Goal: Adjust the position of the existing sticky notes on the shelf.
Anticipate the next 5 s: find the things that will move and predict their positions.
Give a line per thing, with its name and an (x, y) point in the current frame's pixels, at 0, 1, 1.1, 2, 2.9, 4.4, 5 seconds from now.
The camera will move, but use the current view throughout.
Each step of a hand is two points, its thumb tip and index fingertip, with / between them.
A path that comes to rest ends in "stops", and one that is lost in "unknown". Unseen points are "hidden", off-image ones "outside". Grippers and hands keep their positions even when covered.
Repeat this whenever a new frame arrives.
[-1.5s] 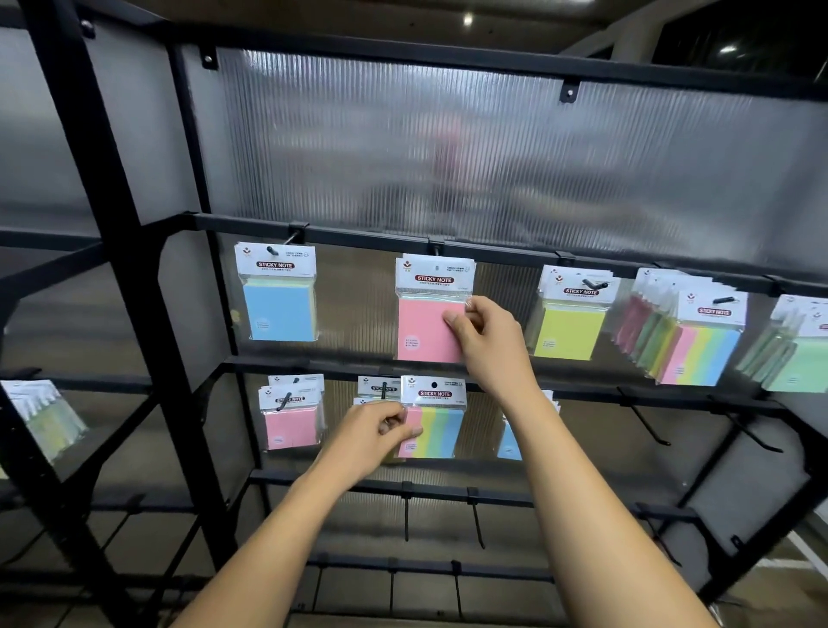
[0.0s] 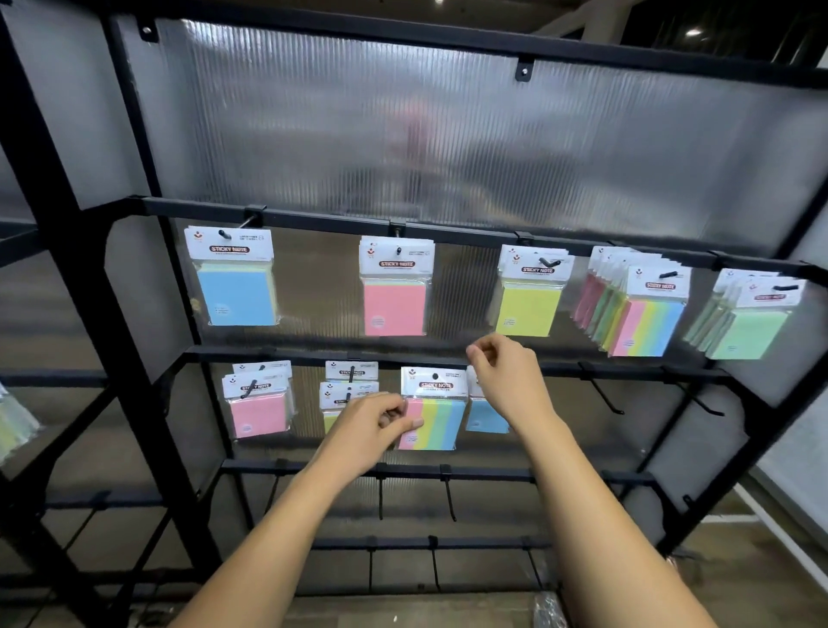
rainbow striped sticky note pack: (432, 410) (654, 393) (657, 390) (668, 313) (654, 317) stops
blue sticky note pack: (484, 408) (484, 408) (484, 408) (484, 408) (484, 408) (498, 404) (503, 423)
left hand: (421, 419)/(400, 429) (640, 400)/(632, 406) (644, 396)/(635, 395) (619, 396)/(606, 391) (615, 406)/(604, 403) (475, 428)/(468, 429) (457, 416)/(454, 419)
right hand: (473, 345)/(471, 352) (669, 410)/(654, 398) (675, 407)/(660, 391) (694, 326)/(686, 317) (683, 331)/(669, 328) (511, 421)/(523, 415) (505, 423)/(520, 430)

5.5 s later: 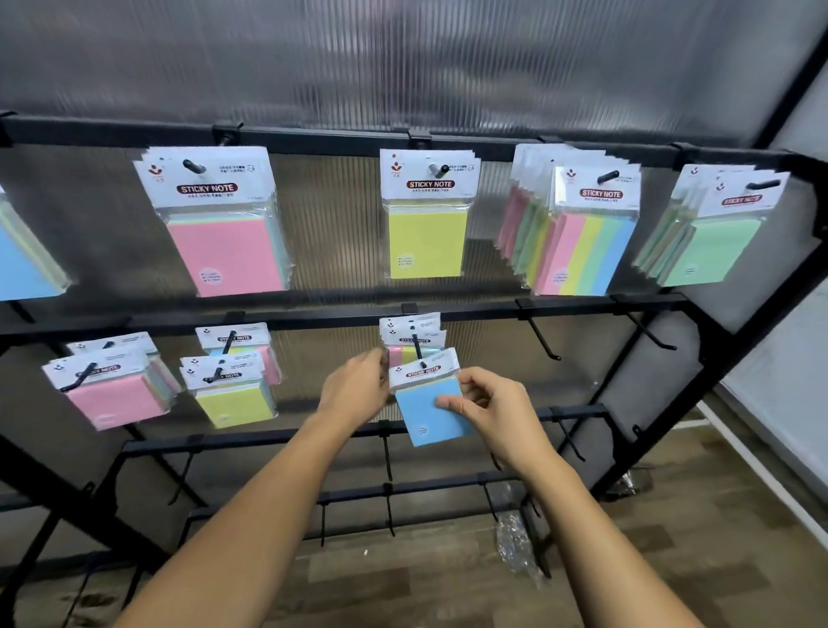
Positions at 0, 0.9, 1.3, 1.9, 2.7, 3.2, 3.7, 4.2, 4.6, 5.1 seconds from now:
blue sticky note pack: (430, 399) (481, 397) (492, 413) (446, 426) outside outside outside outside outside outside
rainbow striped sticky note pack: (409, 351) (417, 373) (419, 401) (371, 434) (63, 415) (41, 397) (59, 384) (66, 382) (65, 386) (63, 398)
left hand: (395, 375)/(388, 364) (419, 373)/(410, 374) (420, 400)/(410, 405) (358, 437)/(354, 431) (47, 421)/(28, 432) (18, 406)/(2, 415) (35, 387)/(34, 380) (40, 382)/(40, 369) (38, 386)/(39, 368) (52, 405)/outside
right hand: (439, 401)/(446, 396) (486, 398)/(495, 394) (494, 407)/(501, 406) (449, 420)/(460, 417) outside outside outside outside outside outside/(30, 278)

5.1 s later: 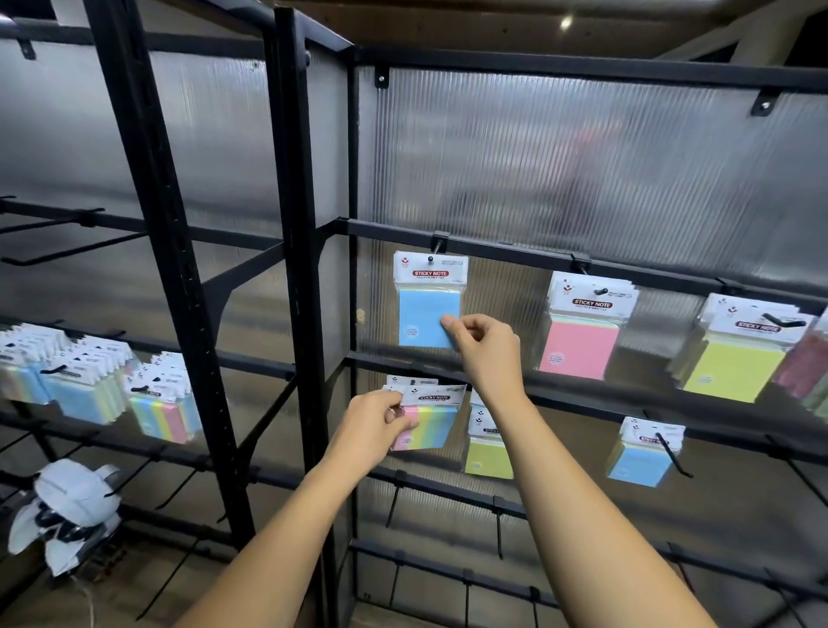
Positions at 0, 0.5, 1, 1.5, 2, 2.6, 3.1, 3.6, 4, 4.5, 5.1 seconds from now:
blue sticky note pack: (428, 302) (443, 311) stops
rainbow striped sticky note pack: (426, 417) (519, 453) (739, 505) outside outside outside outside outside outside outside outside
left hand: (415, 420)/(389, 426) (508, 452)/(486, 457) (726, 502)/(698, 500) outside outside outside/(827, 478) outside outside outside outside outside
right hand: (446, 316)/(450, 335) (562, 466)/(556, 466) (775, 524)/(764, 531) outside outside outside outside outside outside outside outside

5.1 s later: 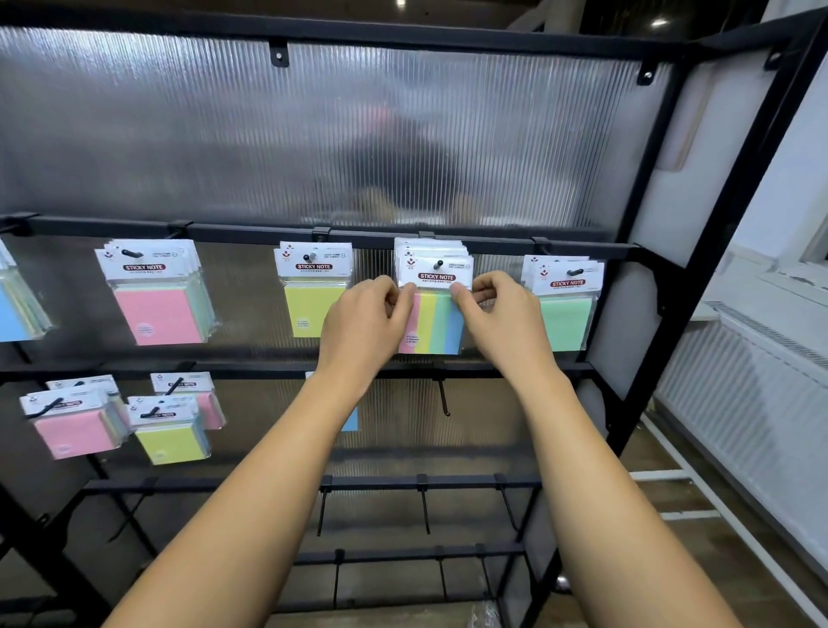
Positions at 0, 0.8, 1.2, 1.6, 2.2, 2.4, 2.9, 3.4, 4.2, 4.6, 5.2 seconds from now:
blue sticky note pack: (349, 417) (349, 417) (349, 417) (324, 400) (318, 413) (309, 428) (323, 443) (339, 468) (89, 413) outside outside
striped sticky note pack, yellow edge: hidden hidden hidden hidden (294, 379) (294, 379) (303, 387) (287, 441) outside outside outside
left hand: (408, 285)/(392, 310) (393, 351)/(376, 372) (315, 438)/(305, 451) (285, 424)/(275, 436) (299, 411)/(291, 413) (310, 415)/(303, 405) (333, 419)/(329, 409) (319, 454)/(315, 452) (104, 469)/(57, 497) outside outside
right hand: (456, 282)/(471, 291) (441, 360)/(451, 358) (369, 426)/(378, 429) (339, 417)/(363, 410) (336, 418)/(350, 429) (328, 430)/(345, 442) (344, 449)/(367, 461) (360, 460)/(364, 470) (101, 402)/(127, 416) outside outside

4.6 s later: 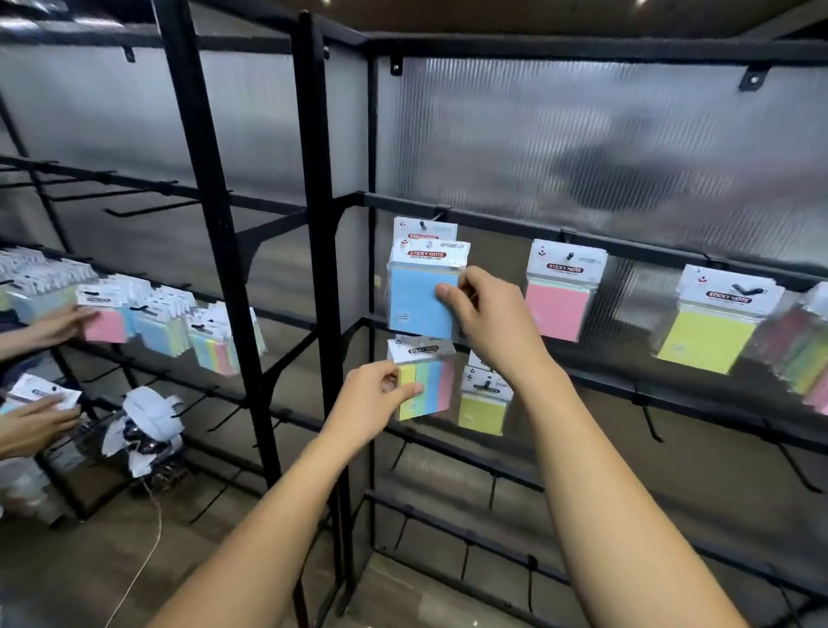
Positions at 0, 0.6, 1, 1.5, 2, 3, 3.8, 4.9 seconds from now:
blue sticky note pack: (426, 290) (411, 260) (414, 259) stops
striped sticky note pack, yellow edge: (424, 379) (407, 357) (403, 353) (405, 355) (459, 379) outside outside outside
left hand: (422, 381)/(407, 388) (413, 363)/(404, 365) (410, 359)/(405, 358) (411, 362)/(410, 355) (458, 383)/(447, 384) (770, 444)/(775, 452) (792, 464)/(783, 464) (737, 483)/(733, 487)
right hand: (440, 282)/(455, 302) (425, 255)/(437, 276) (429, 255)/(440, 280) (433, 257)/(442, 286) (493, 391)/(483, 392) outside outside (818, 461)/(808, 471)

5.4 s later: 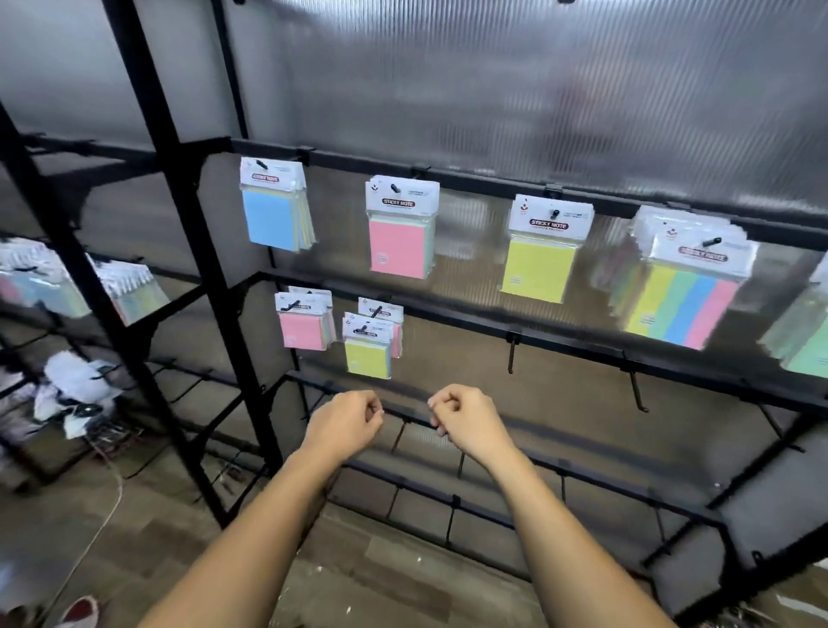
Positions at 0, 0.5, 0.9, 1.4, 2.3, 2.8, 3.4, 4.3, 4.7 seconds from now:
yellow sticky note pack: (367, 347) (367, 347) (360, 347) (362, 352) (376, 383) (412, 365) (516, 260) (545, 256) (542, 260)
rainbow striped sticky note pack: (386, 320) (386, 320) (386, 320) (386, 320) (377, 348) (388, 371) (475, 349) (503, 354) (507, 354)
left hand: (380, 409)/(380, 412) (318, 371)/(322, 376) (321, 361)/(325, 367) (326, 353)/(326, 359) (357, 351)/(338, 356) (363, 368)/(342, 372) (455, 344)/(442, 348) (490, 352)/(484, 349) (493, 351)/(498, 340)
right hand: (438, 402)/(429, 411) (365, 368)/(373, 376) (360, 353)/(385, 358) (365, 357)/(377, 363) (387, 387)/(391, 396) (425, 369)/(430, 385) (538, 264)/(546, 289) (564, 256)/(578, 285) (559, 256)/(567, 287)

